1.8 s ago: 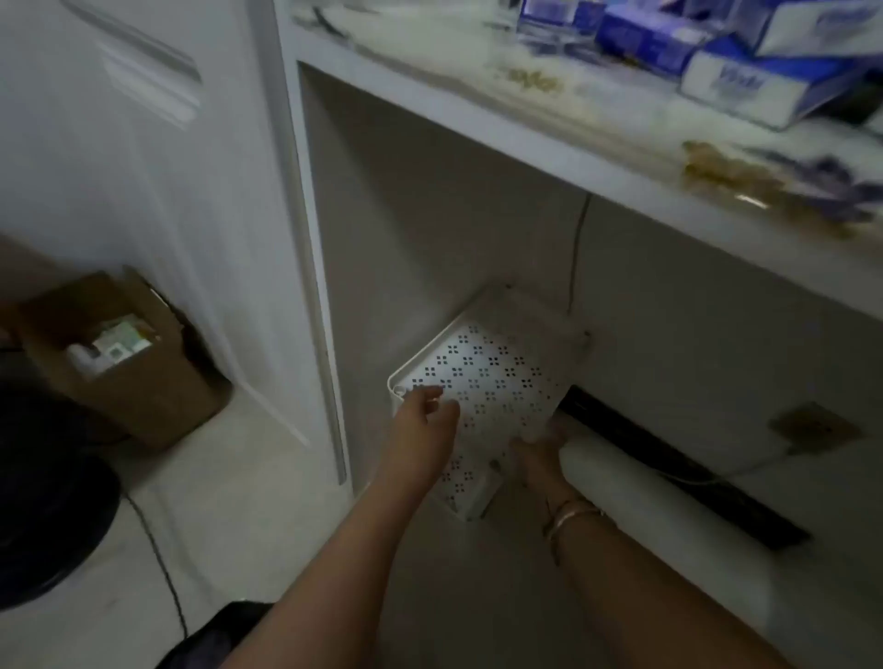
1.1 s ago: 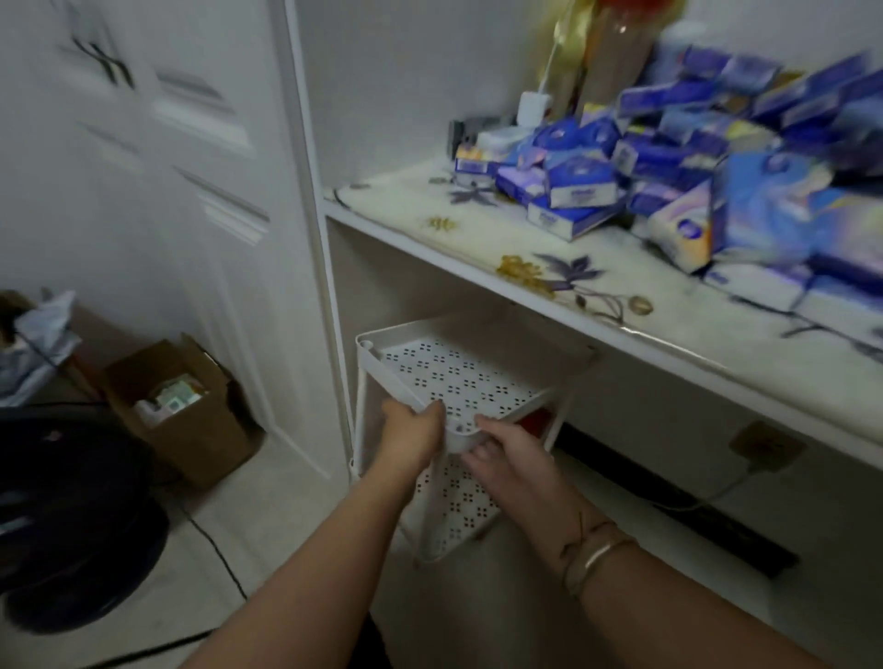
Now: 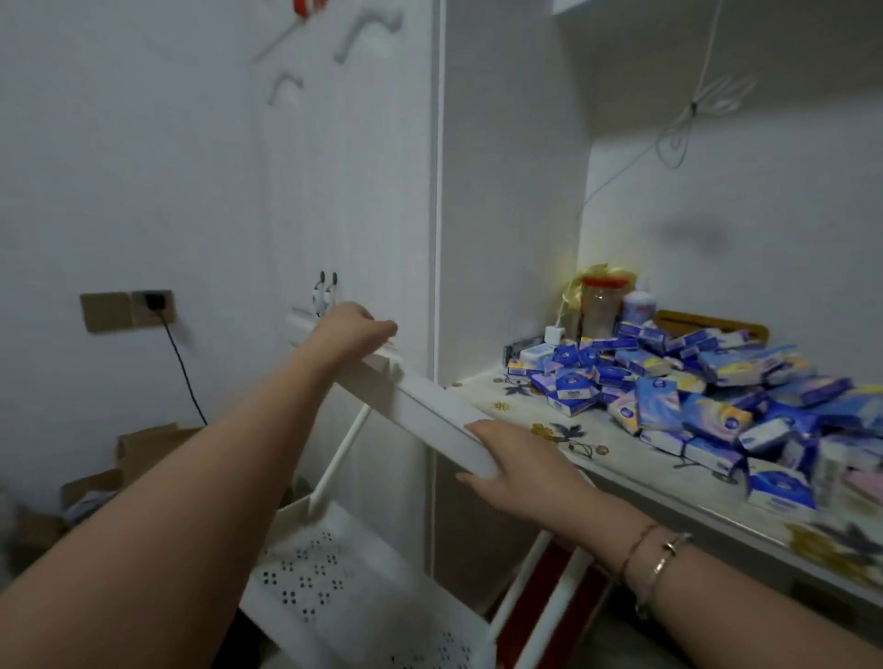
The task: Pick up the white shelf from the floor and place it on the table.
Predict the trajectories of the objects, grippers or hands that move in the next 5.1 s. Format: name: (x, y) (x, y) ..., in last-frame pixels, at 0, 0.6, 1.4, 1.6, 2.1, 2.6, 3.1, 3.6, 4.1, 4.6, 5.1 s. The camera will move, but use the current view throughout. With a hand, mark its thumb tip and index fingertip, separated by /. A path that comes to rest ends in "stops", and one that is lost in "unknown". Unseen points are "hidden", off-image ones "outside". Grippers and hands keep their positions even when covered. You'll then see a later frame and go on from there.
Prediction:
white two-tier plastic shelf: (414, 517) (507, 277) outside outside outside outside outside outside outside outside outside
left hand: (391, 324)/(379, 336) outside/(439, 74) outside outside outside outside outside outside outside outside (880, 452)/outside
right hand: (451, 466)/(451, 423) (536, 186)/(554, 160) outside outside outside outside outside outside outside outside outside

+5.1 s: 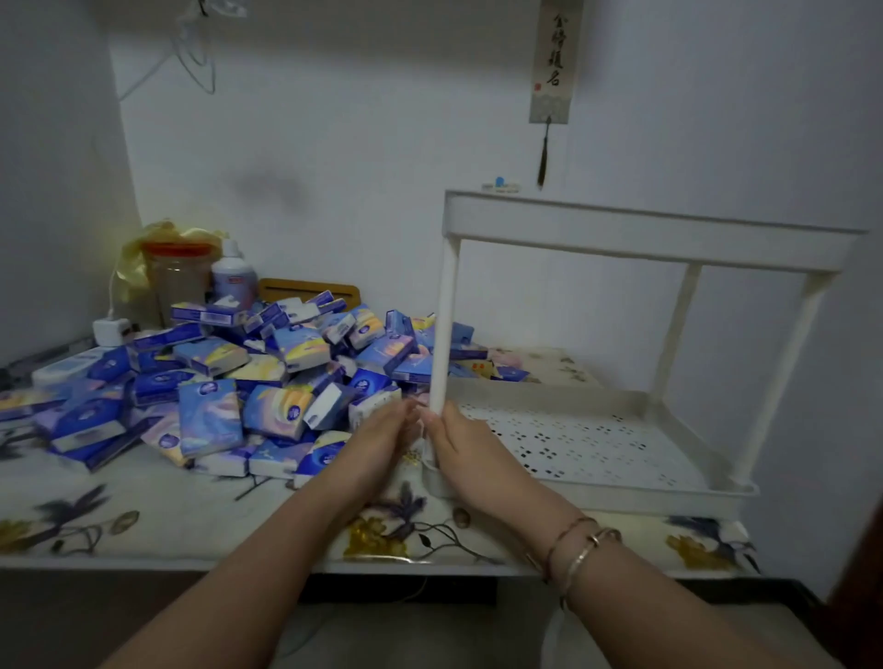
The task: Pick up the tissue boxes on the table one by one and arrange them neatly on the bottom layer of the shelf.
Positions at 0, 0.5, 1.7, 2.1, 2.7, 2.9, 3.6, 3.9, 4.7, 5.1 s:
white two-tier plastic shelf: (621, 359) (570, 342) stops
bunch of blue and yellow tissue packs: hidden hidden (384, 372) (429, 368) (472, 382) (475, 382) (471, 378) (473, 374) (472, 365) (475, 366)
dark blue tissue pack: hidden hidden hidden hidden hidden hidden hidden (392, 339) (474, 395) (479, 405)
left hand: (415, 402)/(428, 416) (396, 423)/(423, 397) (355, 340)/(366, 320) (426, 339)/(432, 327) (388, 375)/(382, 326) (383, 367)/(377, 322) (421, 377)/(418, 341) (403, 343)/(385, 331) (462, 383)/(459, 357) (481, 399)/(453, 362)
right hand: (420, 407)/(416, 401) (459, 407)/(449, 412) (403, 359)/(405, 344) (417, 356)/(435, 336) (455, 381)/(455, 344) (460, 387)/(462, 348) (454, 390)/(478, 349) (451, 382)/(475, 337) (476, 346)/(480, 338) (495, 357)/(489, 361)

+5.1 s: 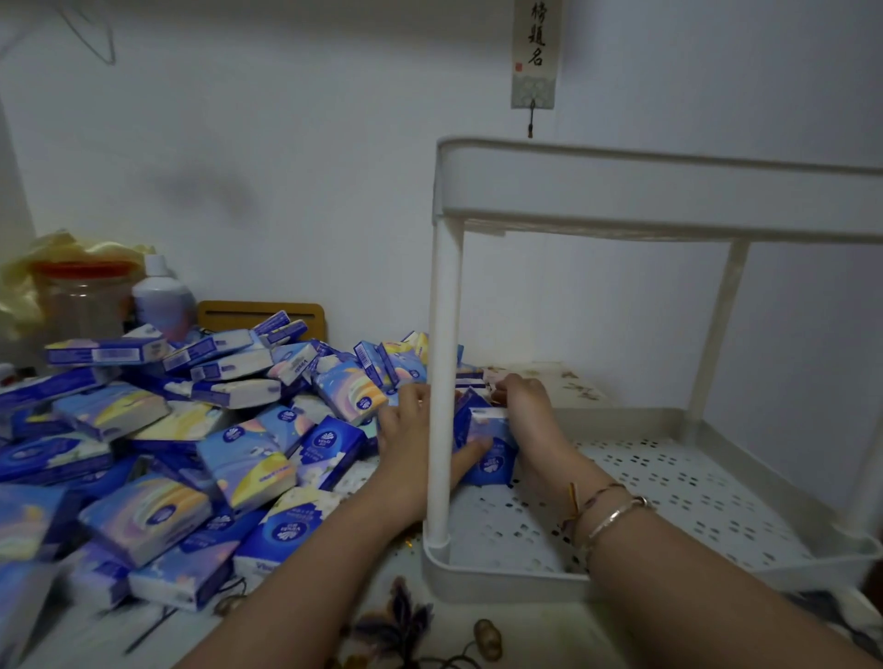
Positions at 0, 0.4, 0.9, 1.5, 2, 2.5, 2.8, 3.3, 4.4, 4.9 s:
bunch of blue and yellow tissue packs: (473, 393) (474, 394) (474, 397) (472, 420) (469, 401) stops
dark blue tissue pack: (487, 446) (478, 444) (483, 448) (514, 424) (480, 436) (479, 452) stops
bunch of pastel blue tissue packs: hidden hidden hidden hidden hidden (149, 516) (260, 476) (191, 465) (186, 459) (260, 433)
left hand: (492, 441)/(450, 393) (469, 444)/(438, 404) (471, 442)/(452, 409) (449, 428)/(446, 414) (440, 444)/(436, 428) (349, 420)/(331, 393) (297, 487)/(259, 420) (224, 468)/(177, 420) (203, 413)/(198, 413) (300, 365)/(286, 341)
right hand: (501, 382)/(493, 387) (484, 381)/(469, 389) (514, 457)/(505, 448) (513, 415)/(511, 390) (461, 457)/(456, 442) (511, 431)/(504, 423) (401, 506)/(375, 516) (263, 564)/(301, 486) (245, 427)/(307, 386) (326, 389)/(341, 382)

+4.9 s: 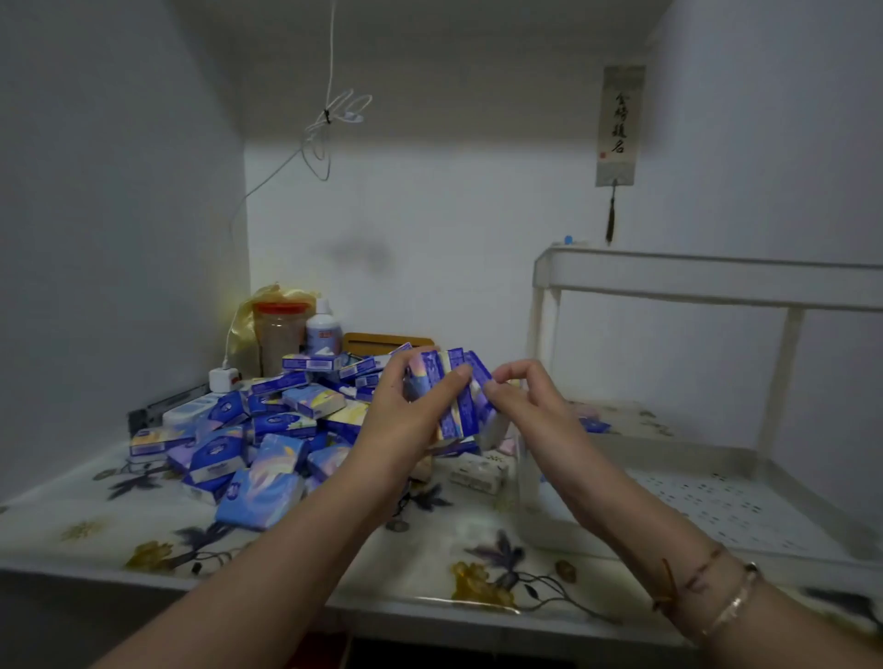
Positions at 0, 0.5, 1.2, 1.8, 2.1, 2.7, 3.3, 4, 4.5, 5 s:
bunch of pastel blue tissue packs: (453, 400) (589, 395) (652, 440) (594, 476) (578, 474) (558, 477) stops
bunch of tissue packs with dark blue front: hidden hidden hidden hidden hidden hidden (419, 461) (352, 451) (399, 429) (440, 427)
left hand: (468, 369)/(453, 357) (623, 384)/(578, 327) (547, 368)/(538, 346) (571, 482)/(575, 439) (541, 488)/(554, 434) (548, 499)/(555, 458) (418, 467)/(422, 424) (374, 445)/(338, 410) (421, 468)/(383, 375) (403, 492)/(376, 441)
right hand: (477, 385)/(485, 382) (586, 451)/(593, 359) (646, 461)/(611, 409) (585, 498)/(580, 453) (568, 489)/(568, 477) (547, 495)/(550, 479) (499, 476)/(493, 475) (407, 423)/(427, 413) (407, 419)/(412, 423) (443, 412)/(459, 412)

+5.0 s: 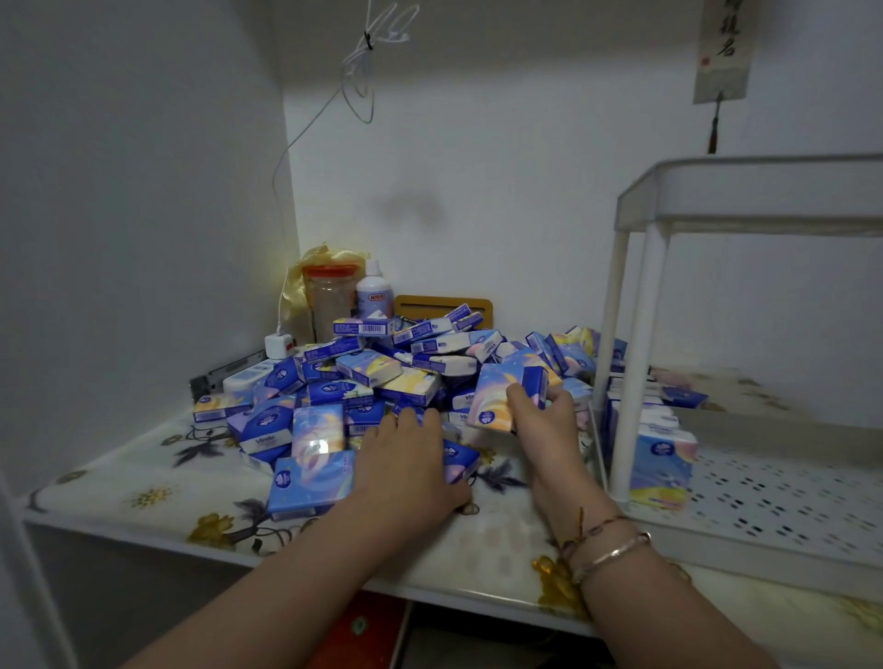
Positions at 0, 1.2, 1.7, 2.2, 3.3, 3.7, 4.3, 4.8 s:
bunch of tissue packs with dark blue front: (508, 397) (475, 377) (718, 417) (693, 459) (675, 473) (674, 488) stops
light blue swirl tissue pack bunch: (310, 486) (310, 486) (310, 486) (310, 486) (310, 486) (310, 486) (310, 486) (344, 457)
left hand: (468, 469)/(436, 412) (501, 417)/(479, 340) (667, 476)/(582, 360) (706, 504)/(674, 429) (685, 516)/(663, 446) (668, 508)/(673, 459) (548, 465)/(563, 398) (368, 446)/(330, 398)
right hand: (511, 381)/(529, 381) (461, 379)/(490, 338) (706, 407)/(703, 349) (670, 468)/(664, 404) (647, 479)/(623, 399) (663, 425)/(633, 438) (693, 406)/(684, 390) (438, 440)/(436, 432)

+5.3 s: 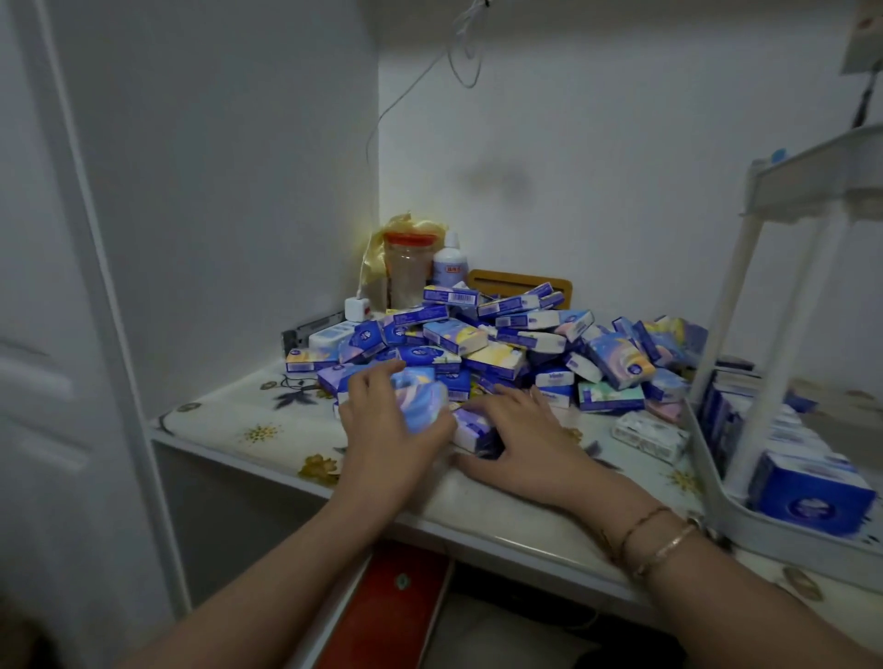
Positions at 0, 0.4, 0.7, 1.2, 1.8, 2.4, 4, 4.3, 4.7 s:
light blue swirl tissue pack bunch: (418, 403) (481, 404) (502, 414) (518, 396) (532, 366) outside hidden (809, 425) (868, 415)
left hand: (448, 406)/(408, 364) (502, 411)/(474, 370) (525, 445)/(494, 324) (440, 393)/(396, 341) (547, 379)/(500, 307) outside/(859, 296) unknown
right hand: (449, 449)/(459, 402) (521, 364)/(503, 385) (506, 366)/(495, 397) (514, 378)/(520, 372) (551, 367)/(555, 363) outside/(843, 344) unknown

